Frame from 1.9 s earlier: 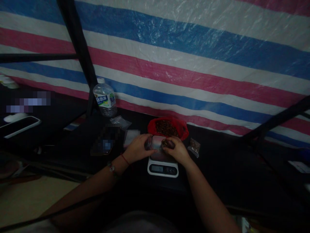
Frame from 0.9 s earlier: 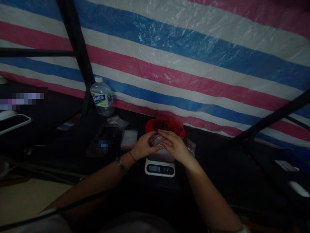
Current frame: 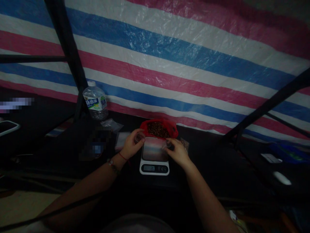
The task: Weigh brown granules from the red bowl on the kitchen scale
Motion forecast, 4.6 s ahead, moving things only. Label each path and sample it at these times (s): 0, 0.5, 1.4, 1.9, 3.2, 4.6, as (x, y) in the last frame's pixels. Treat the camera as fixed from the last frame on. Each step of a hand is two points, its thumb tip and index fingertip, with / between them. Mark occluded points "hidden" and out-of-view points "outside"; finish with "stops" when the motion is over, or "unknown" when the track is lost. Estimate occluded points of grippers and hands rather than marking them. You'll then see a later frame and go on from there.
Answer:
small clear measuring cup: (169, 145) (157, 144) (157, 144) (157, 144) (156, 132) (153, 128)
small zip bag of brown granules: (139, 137) (139, 137) (135, 151) (135, 151) hidden hidden
left hand: (144, 139)/(143, 131) (144, 141)/(144, 132) (102, 139)/(97, 138) unknown
right hand: (166, 149)/(165, 140) (153, 129)/(151, 126) (155, 131)/(150, 130) (154, 134)/(150, 128) (158, 127)/(154, 127) (155, 126)/(152, 125)

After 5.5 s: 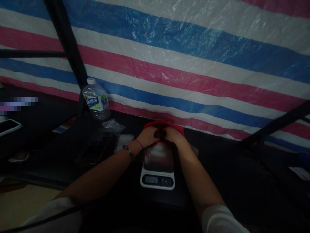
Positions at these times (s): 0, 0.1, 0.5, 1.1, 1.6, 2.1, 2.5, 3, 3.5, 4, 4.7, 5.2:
small clear measuring cup: (158, 134) (158, 134) (162, 133) (159, 133) (157, 131) (156, 130) (155, 129) (155, 130) (154, 130) (156, 135) (162, 153) (162, 153)
left hand: (160, 139)/(160, 135) (161, 139)/(160, 133) (161, 134)/(168, 128) (161, 140)/(164, 127) (158, 136)/(160, 131) (159, 134)/(159, 132) (158, 134)/(159, 127) (157, 134)/(158, 129) (156, 134)/(158, 129) (159, 140)/(162, 136) (148, 153)/(153, 141) (95, 152)/(94, 141)
right hand: (164, 137)/(162, 136) (164, 136)/(162, 136) (164, 135)/(162, 135) (163, 136)/(160, 134) (162, 131)/(157, 129) (160, 129)/(153, 126) (161, 128)/(156, 126) (161, 129)/(156, 127) (161, 128)/(156, 127) (165, 126)/(160, 127) (165, 130)/(161, 128) (165, 136)/(161, 135)

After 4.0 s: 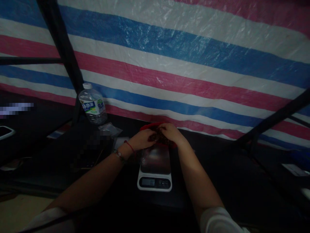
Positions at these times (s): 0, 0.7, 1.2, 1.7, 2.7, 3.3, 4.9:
small clear measuring cup: (153, 137) (159, 156) stops
small zip bag of brown granules: hidden hidden (135, 156) (135, 156) (141, 157) (123, 146) (125, 150)
black smartphone: (91, 152) (91, 152) (93, 151) (95, 149) (92, 159) (92, 159) (94, 162)
left hand: (155, 142)/(159, 138) (145, 156)/(149, 144) (91, 157)/(90, 145) (99, 160)/(92, 142) (146, 172)/(152, 149) (122, 144)/(122, 136) (102, 147)/(106, 141)
right hand: (161, 129)/(157, 129) (161, 132)/(157, 131) (162, 139)/(158, 137) (162, 139)/(159, 136) (164, 138)/(158, 137) (167, 141)/(163, 141) unknown

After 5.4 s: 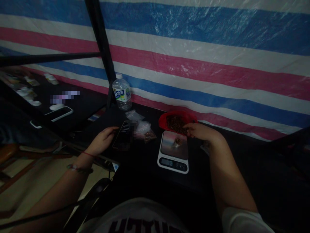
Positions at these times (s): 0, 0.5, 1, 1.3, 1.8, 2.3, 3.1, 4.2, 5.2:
small zip bag of brown granules: (147, 133) (147, 133) (147, 133) (147, 133) (147, 133) (147, 133) (148, 131) (173, 157) (174, 149)
left hand: (115, 133)/(119, 128) (124, 133)/(127, 127) (125, 132)/(128, 125) (127, 132)/(129, 124) (125, 134)/(127, 127) (128, 138)/(132, 133) (144, 128)/(143, 126) (181, 183)/(179, 137) (178, 156)/(182, 141)
right hand: (189, 132)/(182, 128) (190, 131)/(183, 128) (196, 132)/(189, 129) (196, 137)/(191, 135) (198, 140)/(193, 136) (199, 139)/(194, 136) (198, 139)/(192, 135) (170, 162)/(180, 135) (175, 146)/(172, 154)

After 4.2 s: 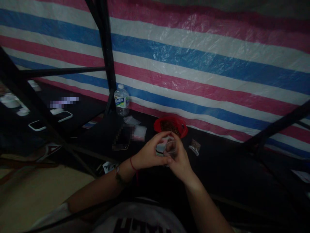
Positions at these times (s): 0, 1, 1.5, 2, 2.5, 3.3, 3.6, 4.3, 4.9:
small clear measuring cup: (170, 142) (170, 142) (170, 142) (170, 142) (171, 141) (167, 126) (171, 127) (171, 129) (169, 137)
small zip bag of brown granules: (166, 148) (167, 145) (164, 122) (163, 126) (166, 138) (161, 126) stops
left hand: (172, 162)/(171, 132) (170, 150)/(173, 138) (168, 126)/(166, 121) (165, 129)/(164, 125) (169, 146)/(171, 139) (166, 129)/(164, 125) (165, 129)/(164, 125) (167, 132)/(164, 126) (164, 129)/(163, 124)
right hand: (164, 153)/(171, 132) (168, 142)/(166, 148) (173, 122)/(169, 123) (168, 128)/(165, 127) (173, 127)/(168, 124) (169, 130)/(170, 124) (170, 129)/(171, 123) (169, 134)/(170, 124) (174, 128)/(170, 125)

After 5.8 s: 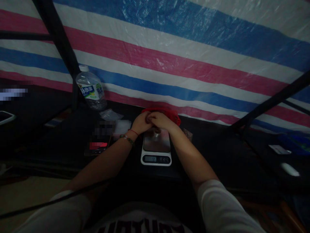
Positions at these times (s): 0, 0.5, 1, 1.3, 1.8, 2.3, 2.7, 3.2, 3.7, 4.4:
small zip bag of brown granules: (149, 118) (150, 120) (142, 114) stops
left hand: (154, 123)/(153, 117) (154, 124)/(153, 114) (147, 116)/(144, 114) (147, 115)/(144, 114) (147, 115)/(144, 112) (148, 116)/(145, 112) stops
right hand: (151, 118)/(147, 122) (153, 119)/(150, 120) (170, 126)/(164, 126) (171, 124)/(164, 124) (166, 135)/(158, 127) (166, 124)/(160, 120) (164, 123)/(161, 121) (166, 121)/(163, 118) (160, 130)/(157, 129) (172, 134)/(167, 131)

